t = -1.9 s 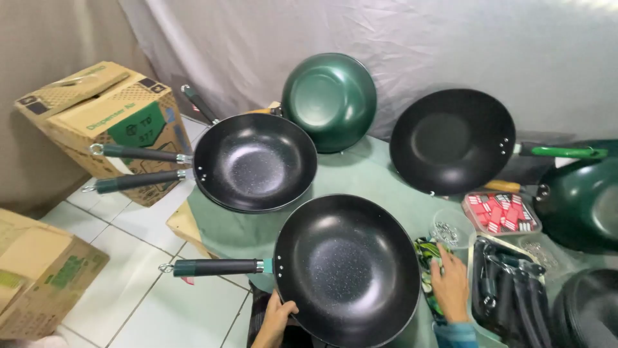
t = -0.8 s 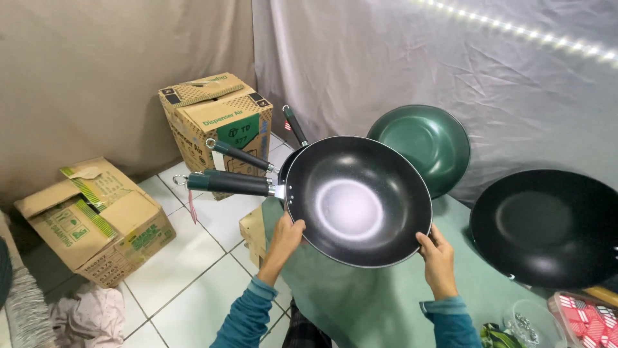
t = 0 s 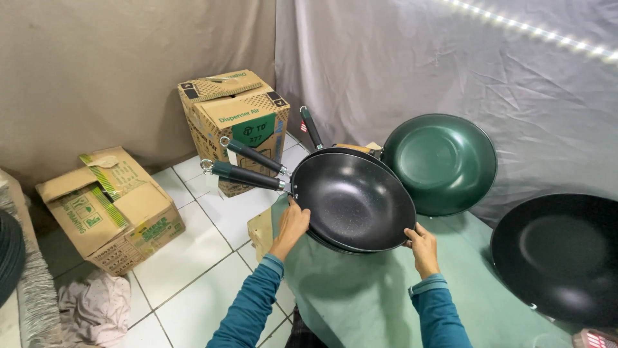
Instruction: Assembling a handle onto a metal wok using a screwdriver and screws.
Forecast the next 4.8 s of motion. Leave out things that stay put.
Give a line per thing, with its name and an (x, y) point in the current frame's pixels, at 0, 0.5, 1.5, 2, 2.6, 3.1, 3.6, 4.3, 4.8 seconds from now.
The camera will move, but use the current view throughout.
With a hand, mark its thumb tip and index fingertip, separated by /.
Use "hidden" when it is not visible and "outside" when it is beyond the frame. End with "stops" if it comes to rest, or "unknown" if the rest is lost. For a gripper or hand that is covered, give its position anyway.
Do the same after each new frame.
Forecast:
left hand: (302, 211)/(288, 198) (305, 216)/(289, 198) (384, 297)/(383, 275) outside outside outside outside outside (408, 328)/(409, 343)
right hand: (404, 228)/(409, 218) (399, 227)/(408, 219) outside/(455, 339) outside outside outside outside outside (505, 312)/(520, 309)

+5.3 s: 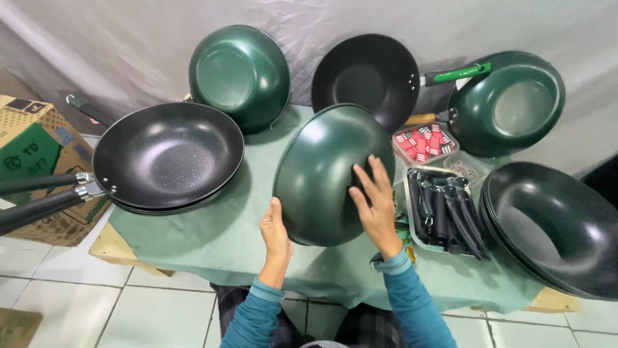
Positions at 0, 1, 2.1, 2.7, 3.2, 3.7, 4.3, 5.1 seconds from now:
green wok body with dark interior: (333, 176) (315, 189) (318, 185) (315, 184) (312, 188) (312, 203) (312, 197) (312, 196)
chrome handle bracket: hidden hidden hidden hidden (369, 229) (326, 254) (331, 246) (326, 248)
left hand: (274, 195)/(289, 193) (269, 218)/(277, 212) (311, 239)/(314, 238) (315, 234)/(314, 239) (316, 239)/(319, 245) (310, 246)/(322, 257) (324, 239)/(328, 245) (321, 236)/(329, 242)
right hand: (353, 188)/(355, 167) (350, 233)/(356, 231) (433, 187)/(433, 185) (427, 177)/(427, 178) (369, 230)/(368, 218) (331, 264)/(322, 253) (326, 272)/(326, 245) (328, 274)/(329, 252)

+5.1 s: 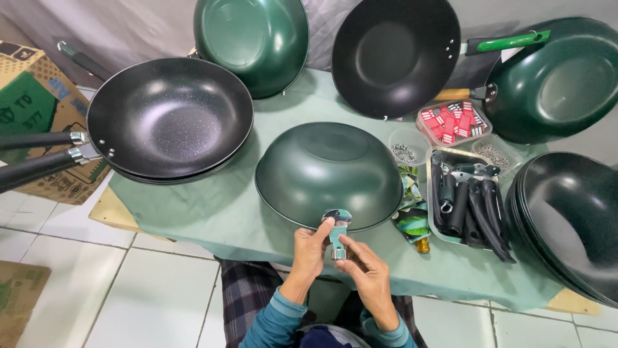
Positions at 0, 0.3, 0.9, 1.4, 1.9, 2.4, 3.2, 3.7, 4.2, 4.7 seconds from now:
chrome handle bracket: (337, 232) (334, 231) (325, 229) (319, 231) (321, 232) (322, 232) (324, 232) (321, 235) (315, 229) (316, 226)
left hand: (333, 220)/(341, 226) (327, 218)/(332, 232) (319, 216)/(326, 228) (314, 219)/(314, 237) (316, 219)/(327, 239) (318, 219)/(328, 239) (322, 222)/(330, 235) (318, 221)/(325, 232) (312, 215)/(319, 225) (311, 212)/(318, 225)
right hand: (338, 260)/(340, 237) (337, 258)/(336, 234) (326, 258)/(327, 233) (319, 259)/(320, 236) (321, 260)/(319, 241) (324, 259)/(320, 240) (325, 260)/(322, 238) (366, 239)/(359, 223) (397, 150)/(398, 143) (393, 150)/(394, 150)

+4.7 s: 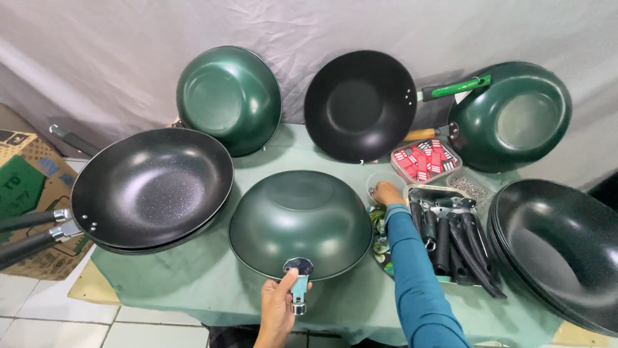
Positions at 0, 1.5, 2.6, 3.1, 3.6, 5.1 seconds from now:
left hand: (294, 270)/(302, 283) (298, 277)/(297, 278) (299, 268)/(295, 277) (301, 265)/(292, 274) (301, 263)/(290, 270) (293, 266)/(290, 277)
right hand: (374, 194)/(376, 193) (389, 290)/(383, 282) (319, 253)/(315, 248) (315, 243)/(310, 238) (325, 253)/(316, 249) (358, 278)/(354, 271)

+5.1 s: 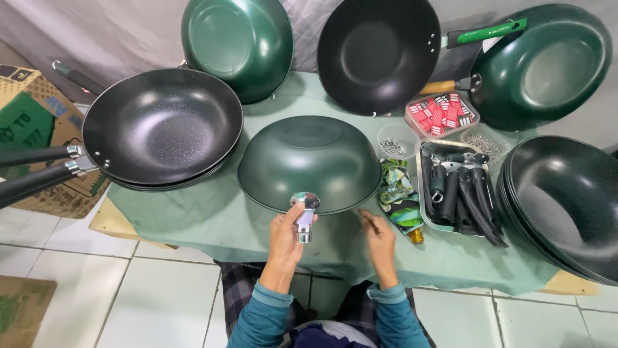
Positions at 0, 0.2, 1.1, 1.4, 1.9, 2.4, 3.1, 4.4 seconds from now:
chrome handle bracket: (304, 216) (305, 215) (305, 214) (305, 214) (304, 213) (309, 212) (307, 215) (318, 208)
small bunch of screws: (371, 231) (371, 231) (382, 229) (395, 207) hidden hidden hidden hidden
left hand: (303, 202)/(300, 212) (305, 203)/(303, 209) (304, 203)/(304, 209) (304, 203)/(305, 208) (303, 201)/(300, 211) (306, 200)/(311, 204) (304, 202)/(309, 206) (313, 195)/(323, 198)
right hand: (364, 219)/(361, 212) (386, 234)/(386, 222) (383, 230)/(378, 225) (395, 214)/(396, 205) (394, 168)/(391, 161) (392, 255)/(381, 244) (409, 154)/(405, 150) (409, 130)/(414, 132)

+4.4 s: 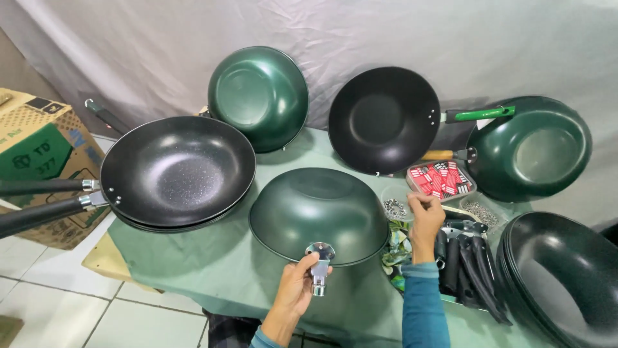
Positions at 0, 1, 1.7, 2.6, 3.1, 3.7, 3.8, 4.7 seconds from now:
left hand: (317, 254)/(325, 257) (319, 260)/(327, 276) (321, 260)/(330, 269) (319, 259)/(330, 266) (312, 256)/(322, 264) (314, 255)/(321, 264) (315, 254)/(323, 260) (320, 252)/(330, 259)
right hand: (411, 196)/(415, 198) (338, 258)/(320, 251) (357, 257)/(337, 254) (361, 262)/(343, 269) (399, 202)/(393, 201) (391, 201)/(395, 204) (396, 202)/(396, 204) (335, 264)/(339, 259)

